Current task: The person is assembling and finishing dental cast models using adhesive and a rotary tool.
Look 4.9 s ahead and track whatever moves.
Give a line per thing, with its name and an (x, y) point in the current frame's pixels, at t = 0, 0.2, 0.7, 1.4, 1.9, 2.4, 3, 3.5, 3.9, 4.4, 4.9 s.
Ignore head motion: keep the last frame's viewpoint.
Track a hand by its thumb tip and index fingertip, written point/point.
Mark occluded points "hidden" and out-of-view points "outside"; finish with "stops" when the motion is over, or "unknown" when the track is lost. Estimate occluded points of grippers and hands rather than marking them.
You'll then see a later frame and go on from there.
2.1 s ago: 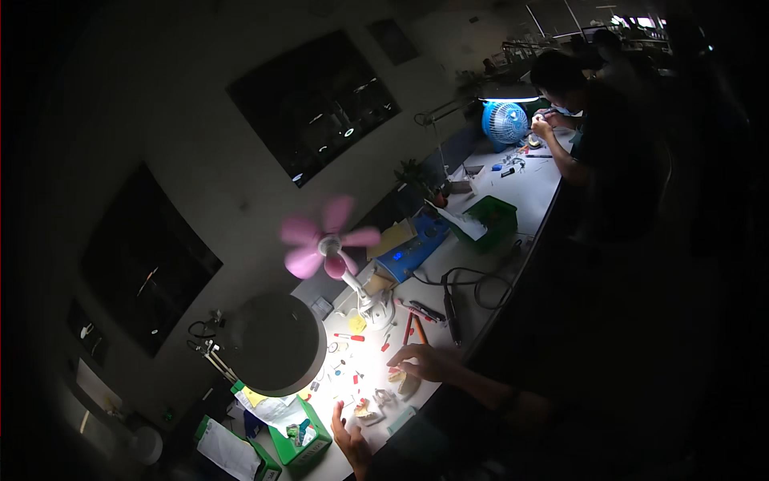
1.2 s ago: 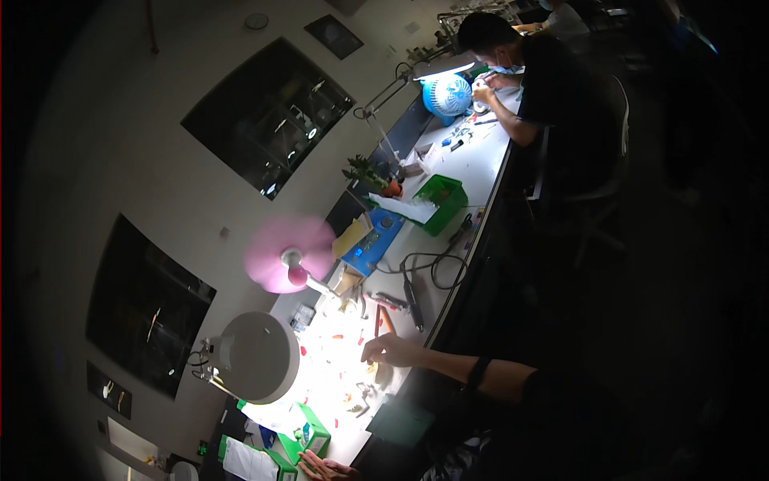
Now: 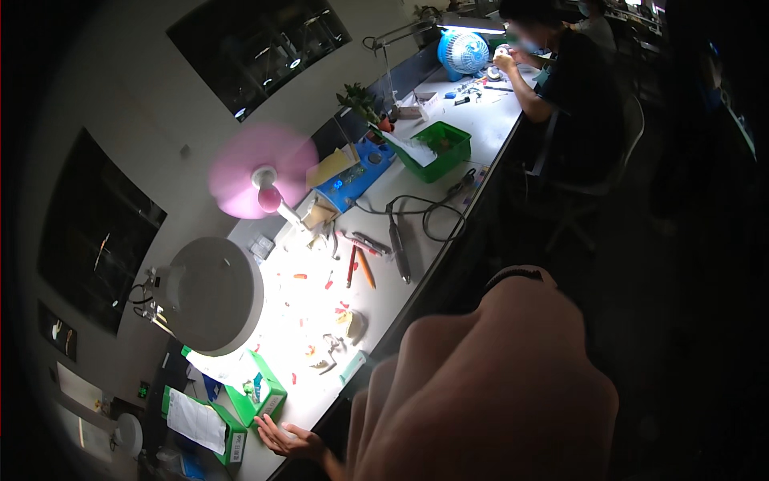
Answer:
left hand: (282, 425)/(265, 417) (288, 433)/(273, 425) (297, 445)/(284, 436) (310, 425)/(290, 428) (301, 435)/(292, 424) (302, 436)/(296, 429) (383, 442)/(377, 434) (361, 434)/(355, 426) (354, 424)/(354, 424) (350, 425)/(352, 428) (354, 419)/(356, 422)
right hand: (449, 327)/(406, 339) (408, 324)/(363, 337) (330, 314)/(294, 336) (371, 302)/(370, 324) (418, 428)/(409, 424) (511, 368)/(500, 367) (501, 334)/(505, 341) (511, 377)/(507, 395) (507, 388)/(498, 402) (506, 403)/(496, 410) (506, 396)/(501, 401)

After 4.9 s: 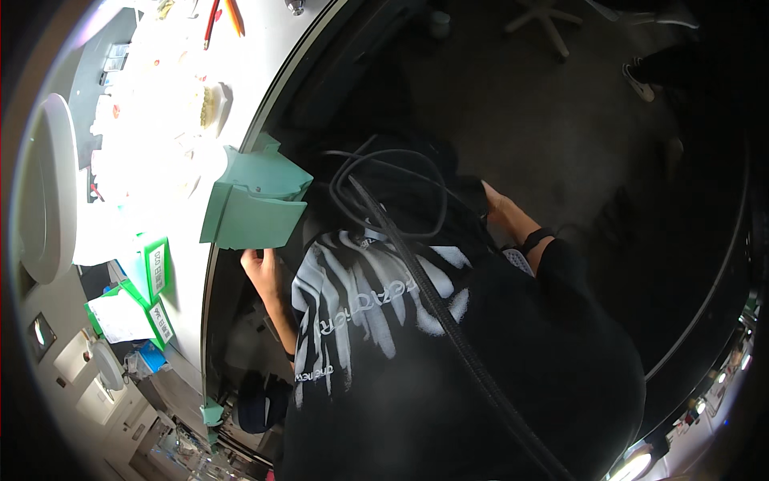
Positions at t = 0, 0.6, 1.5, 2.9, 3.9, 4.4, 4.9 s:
left hand: (267, 232)/(271, 234) (275, 231)/(277, 232) (289, 225)/(285, 212) (312, 290)/(309, 279) (325, 286)/(314, 272) (316, 295)/(304, 274) (305, 306)/(298, 289)
right hand: (458, 184)/(449, 188) (451, 196)/(452, 198) (450, 203)/(448, 202) (445, 208)/(431, 205) (485, 179)/(479, 178) (489, 166)/(486, 168) (457, 149)/(457, 151)

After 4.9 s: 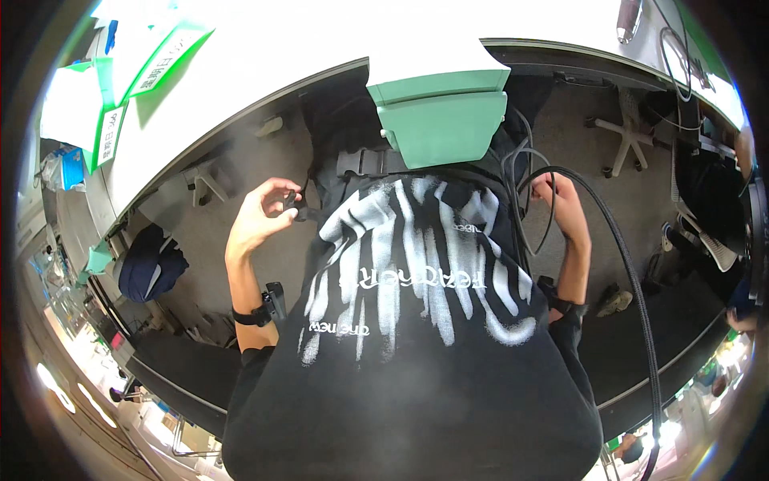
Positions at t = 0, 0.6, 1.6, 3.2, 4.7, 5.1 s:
left hand: (296, 213)/(297, 189) (315, 197)/(313, 170) (324, 202)/(324, 173) (295, 235)/(302, 218) (321, 230)/(325, 208) (315, 220)/(311, 220)
right hand: (533, 186)/(529, 187) (507, 188)/(509, 180) (531, 161)/(525, 152) (537, 240)/(536, 239) (591, 156)/(585, 168) (627, 143)/(611, 145)

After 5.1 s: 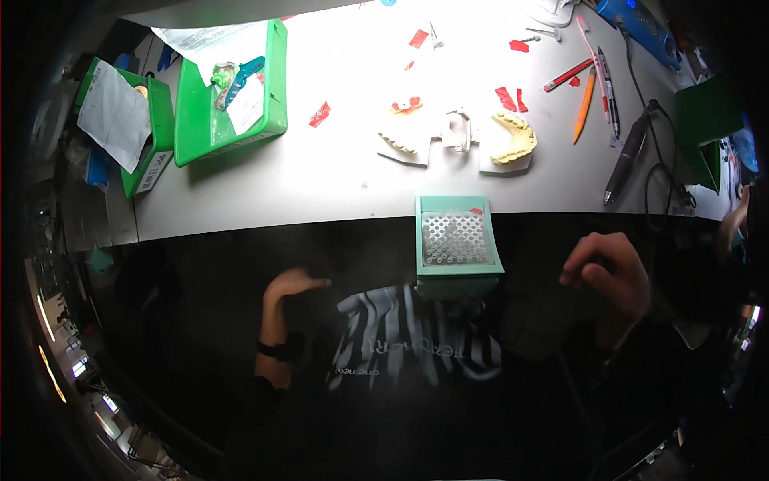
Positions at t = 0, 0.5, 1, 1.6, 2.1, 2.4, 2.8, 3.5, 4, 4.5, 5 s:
left hand: (326, 282)/(321, 281) (321, 271)/(316, 250) (360, 279)/(350, 259) (356, 272)/(353, 241) (342, 264)/(341, 236) (345, 293)/(349, 255) (353, 316)/(345, 249) (340, 297)/(343, 295) (338, 284)/(342, 290) (350, 285)/(356, 277) (363, 291)/(363, 273)
right hand: (581, 269)/(571, 267) (523, 255)/(515, 259) (496, 265)/(491, 255) (511, 263)/(509, 248) (550, 314)/(529, 330) (435, 348)/(428, 354) (353, 302)/(329, 273) (364, 287)/(353, 265) (358, 289)/(347, 266) (365, 285)/(364, 262) (363, 279)/(361, 258)

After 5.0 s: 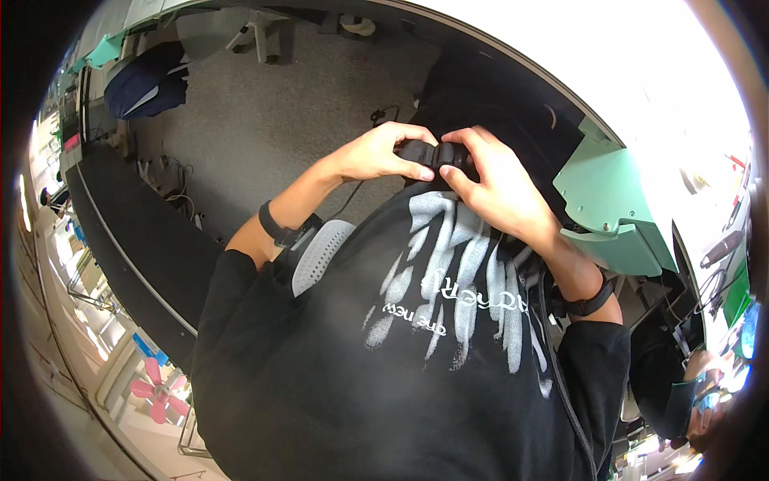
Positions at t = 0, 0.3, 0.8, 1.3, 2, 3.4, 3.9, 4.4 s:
left hand: (429, 182)/(436, 161) (425, 163)/(430, 147) (415, 141)/(419, 160) (419, 159)/(422, 169) (403, 157)/(419, 143) (427, 158)/(435, 144) (429, 168)/(438, 140) (429, 173)/(438, 142)
right hand: (447, 169)/(455, 144) (443, 155)/(457, 135) (425, 151)/(416, 121) (450, 142)/(428, 122) (453, 171)/(435, 146) (443, 170)/(437, 140) (449, 149)/(444, 125) (446, 140)/(457, 140)

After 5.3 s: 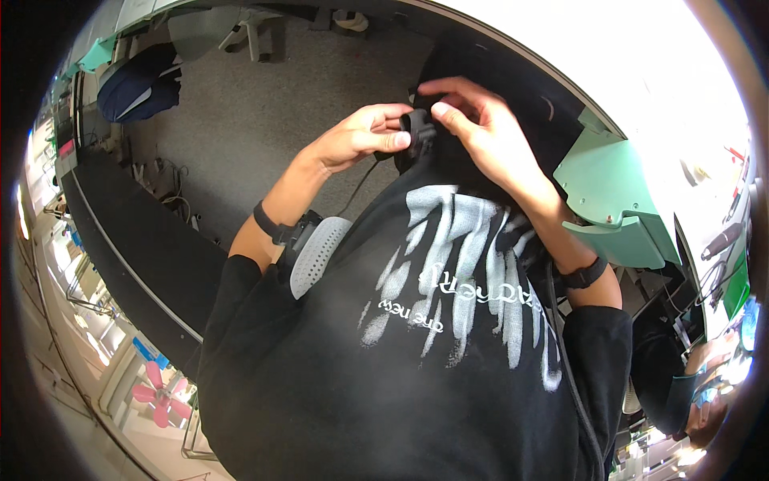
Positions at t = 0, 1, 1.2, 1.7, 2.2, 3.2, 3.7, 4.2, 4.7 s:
left hand: (413, 141)/(429, 125) (393, 115)/(420, 141) (397, 115)/(424, 137) (415, 135)/(419, 128) (413, 141)/(412, 116) (410, 158)/(424, 124) (412, 157)/(418, 123) (402, 166)/(409, 132) (398, 158)/(406, 129)
right hand: (431, 118)/(428, 106) (440, 108)/(440, 106) (423, 126)/(427, 112) (427, 133)/(418, 113) (430, 129)/(430, 113) (436, 132)/(435, 122) (427, 149)/(429, 128) (430, 158)/(436, 129) (426, 144)/(430, 120)

